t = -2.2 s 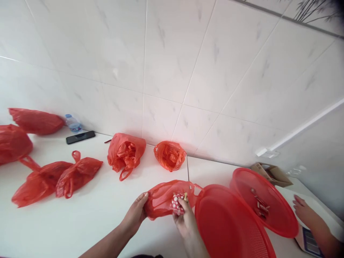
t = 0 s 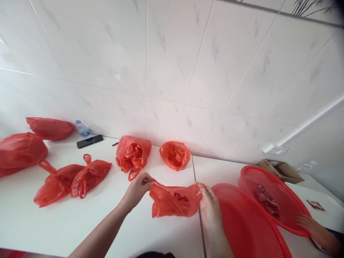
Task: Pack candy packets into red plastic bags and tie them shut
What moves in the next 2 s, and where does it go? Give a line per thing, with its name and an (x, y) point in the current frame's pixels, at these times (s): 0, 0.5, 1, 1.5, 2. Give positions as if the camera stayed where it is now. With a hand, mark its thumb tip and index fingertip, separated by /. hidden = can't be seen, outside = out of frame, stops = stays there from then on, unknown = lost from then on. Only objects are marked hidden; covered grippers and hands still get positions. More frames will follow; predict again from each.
red plastic bag: (175, 201) (174, 202) (165, 222) (169, 212) (171, 214)
handful of candy packets: (180, 197) (173, 194) hidden hidden hidden
left hand: (154, 182)/(152, 183) (161, 187)/(162, 190) (173, 194)/(174, 190) (166, 199)/(166, 201) (166, 199)/(167, 205)
right hand: (203, 188)/(199, 185) (201, 185)/(194, 190) (169, 194)/(168, 204) (171, 191)/(163, 198) (174, 209)/(167, 194)

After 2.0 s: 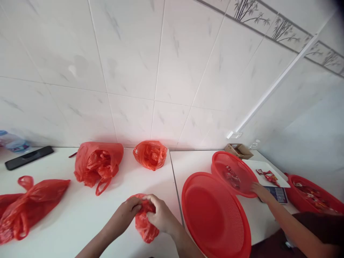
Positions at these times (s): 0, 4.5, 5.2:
red plastic bag: (146, 221) (27, 226) (27, 226)
left hand: (141, 206)/(142, 212) (122, 200)/(117, 190) (117, 202)/(112, 194)
right hand: (149, 214)/(141, 200) (148, 205)/(149, 209) unknown

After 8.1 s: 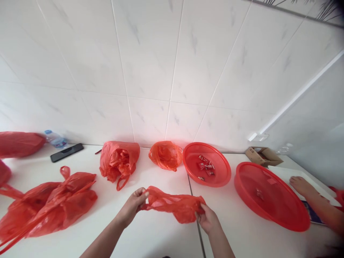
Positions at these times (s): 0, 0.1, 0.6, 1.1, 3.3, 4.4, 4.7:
red plastic bag: (174, 205) (177, 201) (171, 202) (167, 208) (166, 194) (165, 195) (170, 197)
handful of candy packets: (206, 166) (206, 166) (206, 166) (206, 166) (210, 188) (173, 210) hidden
left hand: (150, 194)/(144, 199) (154, 207)/(146, 207) (145, 190)/(145, 198) (143, 188)/(145, 192) (149, 184)/(150, 178) (166, 200)/(171, 192) (165, 198)/(170, 186)
right hand: (199, 202)/(200, 202) (200, 200)/(201, 200) (200, 200)/(200, 199) (185, 219)/(184, 209) (206, 188)/(211, 180) (172, 204)/(170, 202) unknown

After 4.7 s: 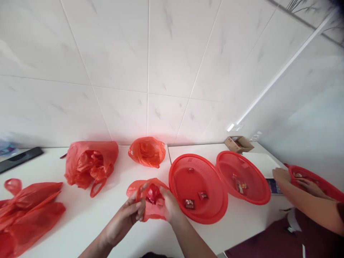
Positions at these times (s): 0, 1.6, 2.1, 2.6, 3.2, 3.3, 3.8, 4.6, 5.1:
red plastic bag: (148, 199) (152, 195) (151, 197) (150, 201) (145, 202) (147, 201) (147, 202) (144, 202) (141, 206)
handful of candy packets: hidden (150, 188) (148, 192) (148, 198) (146, 206) (146, 203) (142, 201) (140, 203) (141, 205)
pair of dark red candy packets: (196, 200) hidden (188, 175) (173, 182) (143, 195) (140, 198) (132, 196) (131, 198) (133, 203)
left hand: (141, 203)/(148, 187) (134, 191)/(139, 178) (134, 191)/(139, 177) (129, 195)/(135, 180) (133, 198)/(140, 183) (132, 198)/(139, 183) (127, 197)/(134, 183) (119, 197)/(126, 181) (114, 200)/(123, 184)

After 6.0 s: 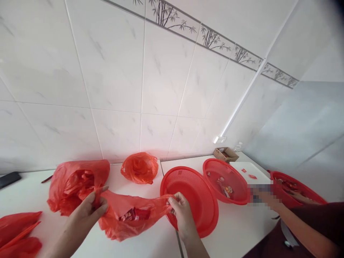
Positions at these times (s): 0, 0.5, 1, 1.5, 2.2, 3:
red plastic bag: (133, 216) (137, 223) (138, 216) (141, 210) (140, 252) (139, 238)
handful of candy packets: (138, 214) (138, 222) (140, 217) (144, 211) hidden hidden
left hand: (112, 204)/(107, 200) (119, 222)/(121, 211) (118, 207)/(118, 194) (118, 208)/(121, 208) (134, 219)/(138, 217) (131, 218)/(130, 222)
right hand: (170, 198)/(173, 205) (164, 206)/(167, 214) (170, 200)/(169, 209) (166, 193)/(165, 193) (132, 222)/(134, 232) (140, 220)/(134, 214)

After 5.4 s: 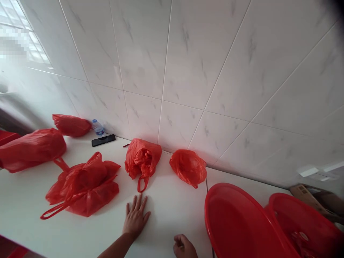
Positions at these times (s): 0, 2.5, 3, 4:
red plastic bag: hidden (174, 214) (175, 241) (183, 239)
right hand: (176, 246)/(174, 241) (214, 229)/(208, 245) outside (194, 245)/(196, 218)

